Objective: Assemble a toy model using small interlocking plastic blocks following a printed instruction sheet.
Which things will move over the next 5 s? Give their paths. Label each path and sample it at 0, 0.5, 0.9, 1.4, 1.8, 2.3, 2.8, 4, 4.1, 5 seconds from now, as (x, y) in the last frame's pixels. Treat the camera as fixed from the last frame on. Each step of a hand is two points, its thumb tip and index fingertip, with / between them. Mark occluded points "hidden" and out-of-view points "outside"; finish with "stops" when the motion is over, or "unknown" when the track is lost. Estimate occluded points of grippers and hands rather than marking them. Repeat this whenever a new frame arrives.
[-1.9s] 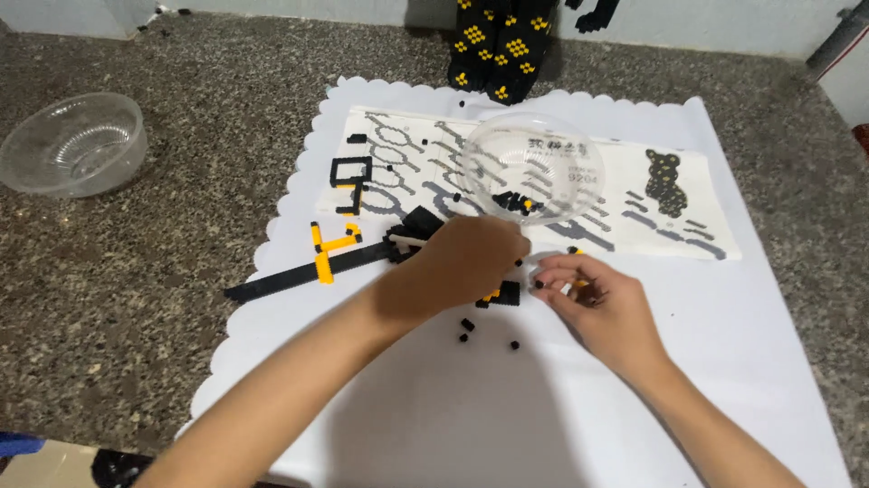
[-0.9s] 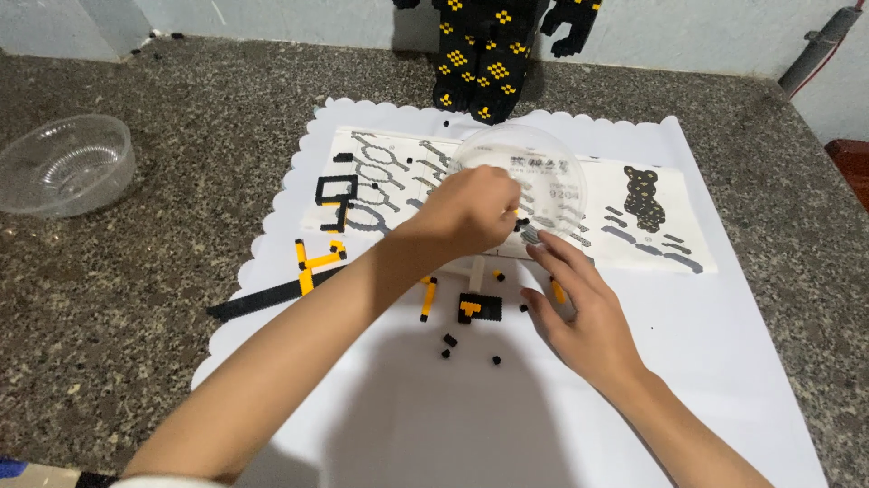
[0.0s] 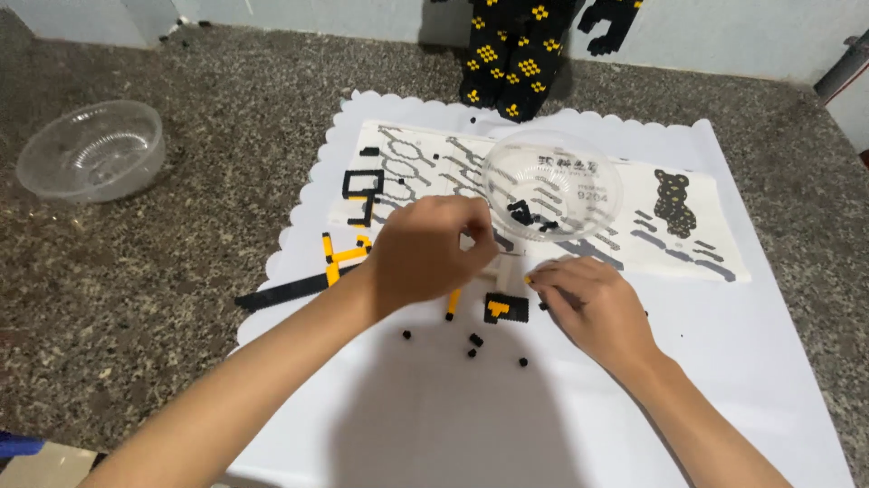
small yellow block: (530, 279) (541, 269) (545, 273) (557, 263) (573, 259) (564, 258) (564, 265) (574, 293) (575, 290) (556, 278)
tiny yellow block: (521, 226) (500, 233) (528, 250) hidden hidden hidden hidden hidden hidden hidden
left hand: (486, 225)/(476, 244) (494, 244)/(491, 243) (519, 258)/(519, 261) (531, 187)/(516, 220) (526, 213)/(523, 224) (557, 207)/(567, 215) (557, 265)/(562, 249) (566, 292)/(568, 284) (565, 287)/(565, 278) (543, 280)/(554, 266)
right hand: (539, 286)/(531, 286) (548, 280)/(542, 265) (552, 285)/(546, 270) (562, 273)/(553, 255) (577, 270)/(575, 236) (563, 273)/(561, 252) (555, 279)/(553, 266) (577, 299)/(613, 248) (577, 297)/(611, 249) (566, 288)/(563, 257)

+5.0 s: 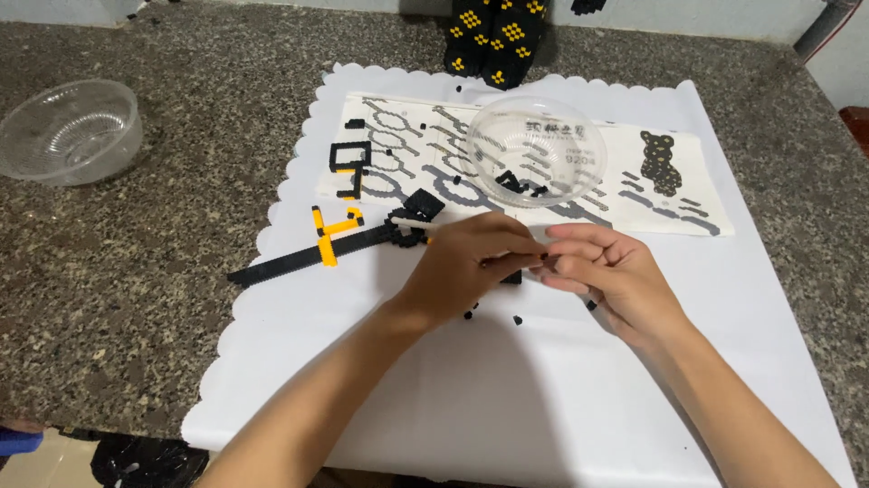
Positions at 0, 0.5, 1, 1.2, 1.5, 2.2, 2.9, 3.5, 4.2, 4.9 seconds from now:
white plastic toy hammer: (418, 225) (418, 225) (418, 225) (418, 225) (418, 225) (418, 225) (418, 225) (418, 225) (418, 225) (480, 234)
small yellow block: (545, 256) (549, 292) hidden hidden hidden (529, 259) (529, 278) stops
left hand: (531, 259)/(542, 244) (536, 294)/(545, 272) (497, 226)/(505, 213) (480, 212)/(477, 213) (465, 251)/(461, 246) (525, 262)/(537, 247) (522, 256)/(530, 246) (523, 278)/(531, 272) (523, 283)/(532, 278) (468, 236)/(466, 225)
right hand: (555, 266)/(551, 235) (551, 304)/(533, 256) (564, 264)/(547, 249) (552, 263)/(544, 253) (549, 264)/(536, 252) (539, 277)/(532, 251) (533, 288)/(524, 280) (552, 291)/(540, 261) (548, 286)/(539, 246) (538, 289)/(532, 250)

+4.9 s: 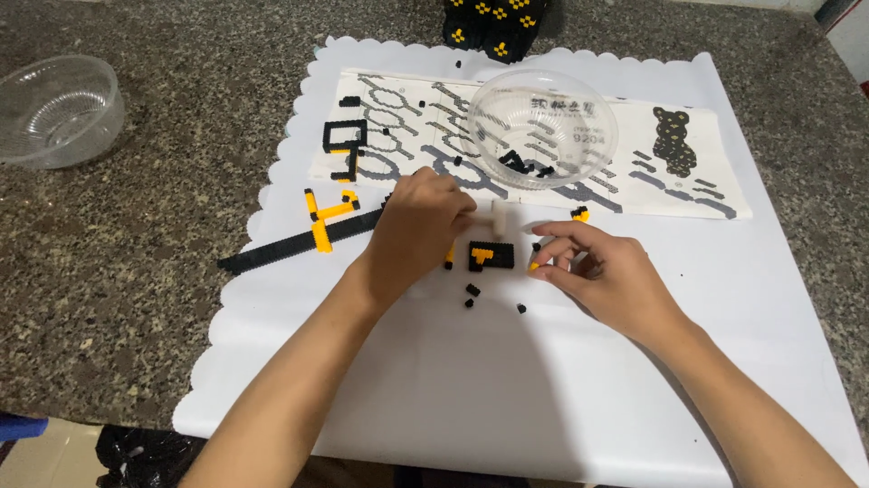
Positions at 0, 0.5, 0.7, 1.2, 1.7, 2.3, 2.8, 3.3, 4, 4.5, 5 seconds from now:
white plastic toy hammer: (481, 220) (530, 253) (530, 253) (528, 258) (492, 212) (485, 220) stops
short yellow block strip: (482, 252) (482, 252) (482, 252) (482, 252) (482, 252) (457, 264) (482, 252) stops
left hand: (469, 221)/(466, 210) (512, 253)/(524, 246) (511, 253)/(520, 245) (516, 260)/(526, 249) (482, 207)/(484, 200) (452, 278)/(469, 259) (475, 248)/(481, 244) (474, 259)/(477, 263) (483, 268)/(491, 257) (478, 268)/(490, 251) (478, 275)/(497, 242)
right hand: (542, 277)/(536, 236) (541, 277)/(535, 227) (541, 278)/(536, 226) (544, 278)/(534, 229) (541, 275)/(531, 233) (536, 275)/(525, 261) (536, 273)/(518, 263) (543, 276)/(524, 278) (536, 272)/(521, 260) (538, 273)/(526, 278) (539, 274)/(530, 283)

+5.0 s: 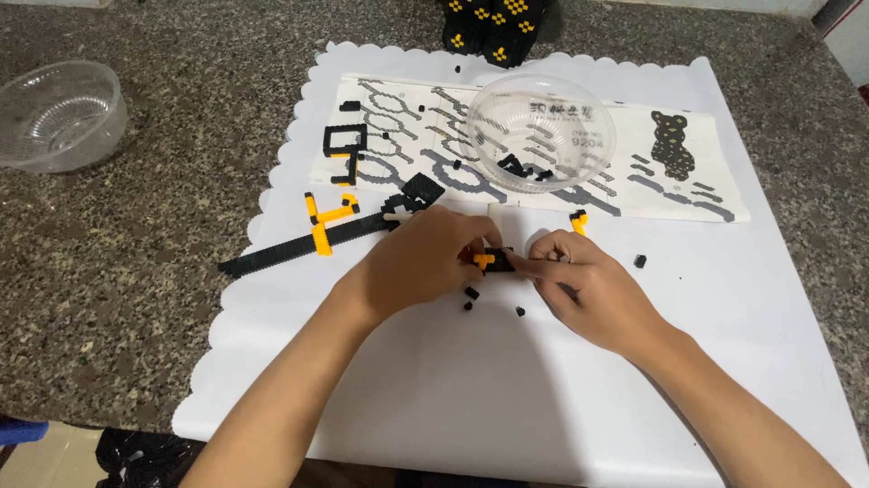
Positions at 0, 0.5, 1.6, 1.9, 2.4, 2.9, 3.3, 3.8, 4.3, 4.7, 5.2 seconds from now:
left hand: (476, 276)/(495, 244) (483, 266)/(491, 255) (533, 279)/(537, 262) (541, 276)/(544, 257) (501, 231)/(500, 220) (497, 222)/(500, 220) (528, 265)/(535, 254) (531, 264)/(542, 257) stops
right hand: (537, 276)/(527, 285) (537, 277)/(528, 284) (550, 280)/(554, 222) (550, 287)/(552, 224) (544, 272)/(536, 247) (540, 274)/(533, 256) (543, 279)/(549, 223) (549, 275)/(566, 224) (548, 272)/(566, 230) stops

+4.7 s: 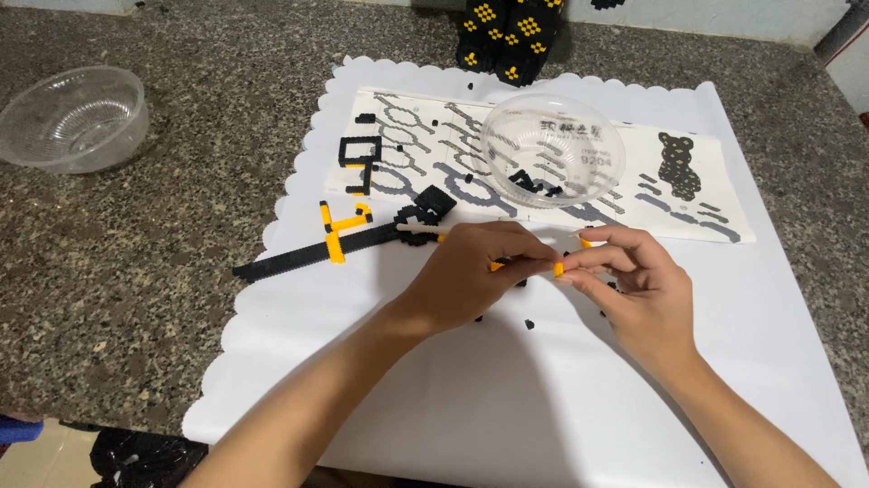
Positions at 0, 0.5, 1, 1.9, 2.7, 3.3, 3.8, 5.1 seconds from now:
small yellow block: (558, 270) (558, 270) (556, 272) (557, 270) (563, 262) (554, 266) (542, 278) (552, 317)
left hand: (542, 268)/(556, 257) (546, 269)/(557, 261) (543, 268)/(553, 259) (552, 274)/(550, 265) (538, 240)/(542, 234) (484, 286)/(504, 255) (492, 286)/(511, 259) (509, 273)/(511, 268)
right hand: (562, 278)/(582, 237) (562, 278)/(580, 238) (561, 279)/(579, 241) (563, 279)/(579, 239) (560, 275)/(577, 235) (556, 280)/(553, 256) (546, 292)/(540, 276) (534, 297)/(531, 258)

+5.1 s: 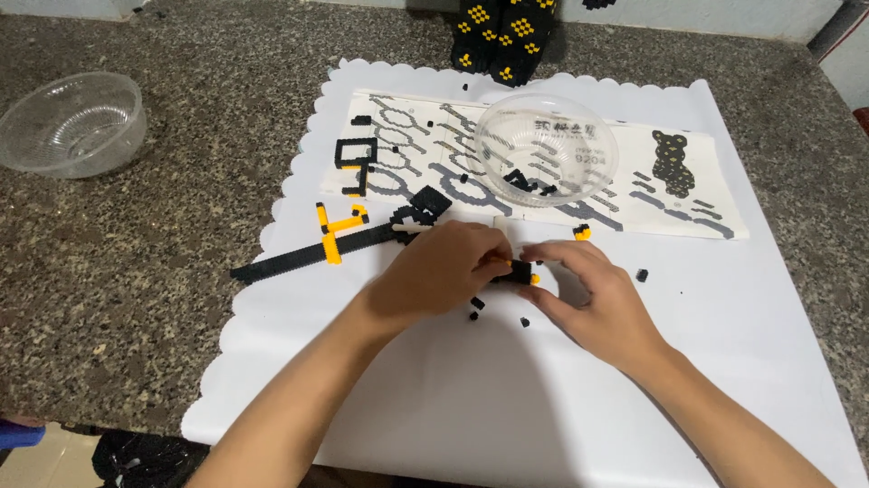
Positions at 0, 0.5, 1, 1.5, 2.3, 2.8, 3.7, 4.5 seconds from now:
white plastic toy hammer: (414, 228) (414, 228) (414, 228) (414, 228) (414, 228) (414, 228) (493, 234) (518, 260)
short yellow block strip: (504, 263) (533, 256) (547, 266) (553, 251) (542, 273) (543, 271) (569, 279) (563, 278)
left hand: (502, 270)/(505, 265) (533, 268)/(531, 258) (542, 273)/(541, 259) (520, 244)/(524, 238) (524, 290)/(523, 280) (481, 259)/(492, 255) (462, 246)/(488, 247) (496, 254)/(508, 253)
right hand: (527, 293)/(524, 254) (530, 288)/(530, 262) (540, 281)/(545, 263) (553, 268)/(551, 250) (548, 290)/(541, 276) (548, 288)/(540, 275) (572, 283)/(561, 292) (550, 291)/(550, 256)

